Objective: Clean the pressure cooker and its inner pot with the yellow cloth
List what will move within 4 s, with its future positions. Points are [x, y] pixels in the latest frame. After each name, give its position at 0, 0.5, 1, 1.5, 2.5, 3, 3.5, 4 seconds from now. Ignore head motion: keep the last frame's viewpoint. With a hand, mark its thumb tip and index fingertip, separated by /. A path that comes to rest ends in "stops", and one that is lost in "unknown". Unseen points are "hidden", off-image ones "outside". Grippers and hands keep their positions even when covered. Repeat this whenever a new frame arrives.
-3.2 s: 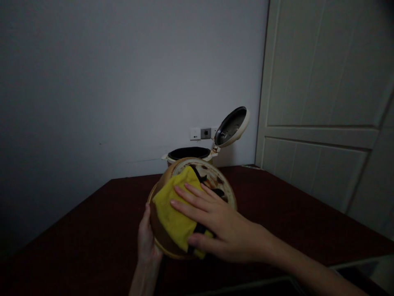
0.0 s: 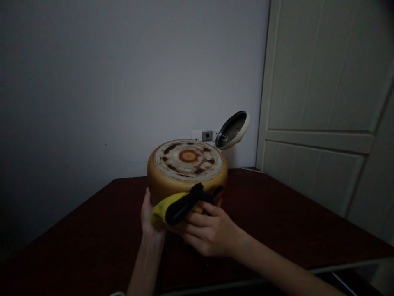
gold inner pot: [186, 191] [195, 209] [193, 210] [181, 189] [188, 202] [196, 210] [201, 207] [201, 192]
yellow cloth with black trim: [182, 206] [182, 162] [233, 166] [228, 196] [231, 179] [216, 153] [193, 152] [205, 199]
right hand: [184, 236]/[176, 232] [183, 183]/[171, 174] [226, 164]/[223, 170] [230, 199]/[223, 186] [234, 175]/[227, 174] [214, 143]/[211, 149] [190, 155]/[194, 166] [185, 238]/[177, 205]

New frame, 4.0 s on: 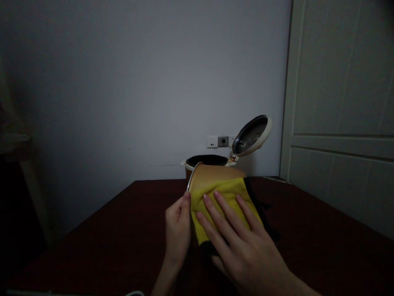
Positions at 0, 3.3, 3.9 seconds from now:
gold inner pot: [222, 201] hidden [218, 220]
yellow cloth with black trim: [227, 210] [206, 239] [205, 172]
right hand: [206, 249]/[197, 213] [210, 277]/[194, 253] [211, 181]/[202, 182]

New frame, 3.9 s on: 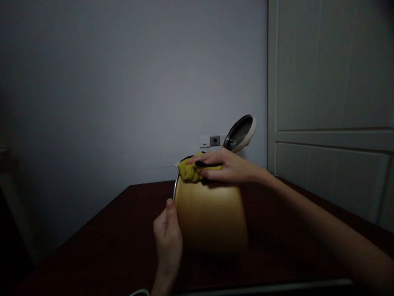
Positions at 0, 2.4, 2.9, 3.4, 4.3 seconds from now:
gold inner pot: [210, 210] hidden hidden [198, 211] [186, 203]
yellow cloth with black trim: [196, 169] [223, 173] [232, 199] [222, 266] hidden
right hand: [201, 176]/[194, 178] [229, 166]/[227, 174] [237, 214]/[231, 202] outside/[215, 277] unknown

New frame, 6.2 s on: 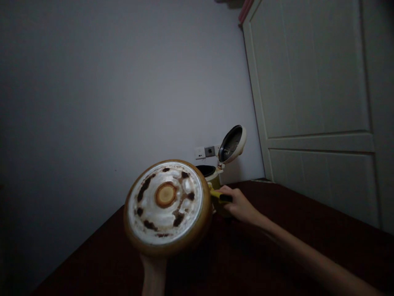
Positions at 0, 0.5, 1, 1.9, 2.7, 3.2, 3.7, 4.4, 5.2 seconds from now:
gold inner pot: hidden [169, 203] [177, 210] [208, 208] [190, 206] [189, 208] [191, 212] [195, 220] [213, 215]
yellow cloth with black trim: [219, 197] [233, 243] [223, 227] hidden [227, 231] [243, 237] [233, 210] [270, 229] [253, 212]
right hand: [223, 206]/[210, 199] [234, 238]/[231, 229] [228, 211]/[217, 207] unknown

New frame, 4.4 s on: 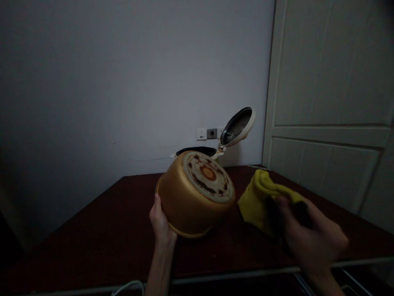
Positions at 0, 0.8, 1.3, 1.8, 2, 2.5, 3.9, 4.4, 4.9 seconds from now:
gold inner pot: [195, 193] [216, 189] [204, 193] [205, 199] [206, 201] [204, 203] [209, 208] stops
yellow cloth with black trim: [268, 206] [251, 191] [241, 218] [243, 192] [244, 182] [239, 185] [242, 192] [248, 176] hidden
left hand: [160, 194]/[166, 189] [206, 192]/[201, 201] [215, 211]/[204, 207] [214, 209]/[202, 210] [215, 210]/[204, 211] [213, 215]/[203, 214] [214, 225]/[202, 221] [208, 206]/[199, 200] [196, 176]/[193, 186]
right hand: [272, 200]/[272, 196] [248, 169]/[238, 177] [229, 187]/[224, 198] unknown

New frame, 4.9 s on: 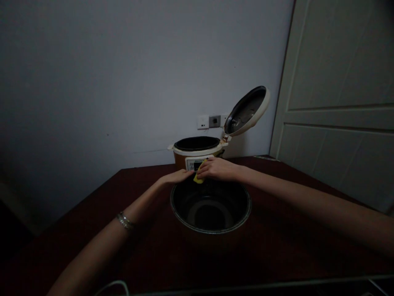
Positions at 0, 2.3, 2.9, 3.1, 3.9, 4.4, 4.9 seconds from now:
yellow cloth with black trim: hidden hidden [239, 229] [235, 233] [241, 232] [258, 219] [245, 227]
left hand: [195, 171]/[192, 182] [190, 235]/[185, 197] [190, 238]/[188, 200] [189, 238]/[188, 199] [201, 185]/[197, 190] [271, 224]/[244, 216] [241, 241]/[234, 228]

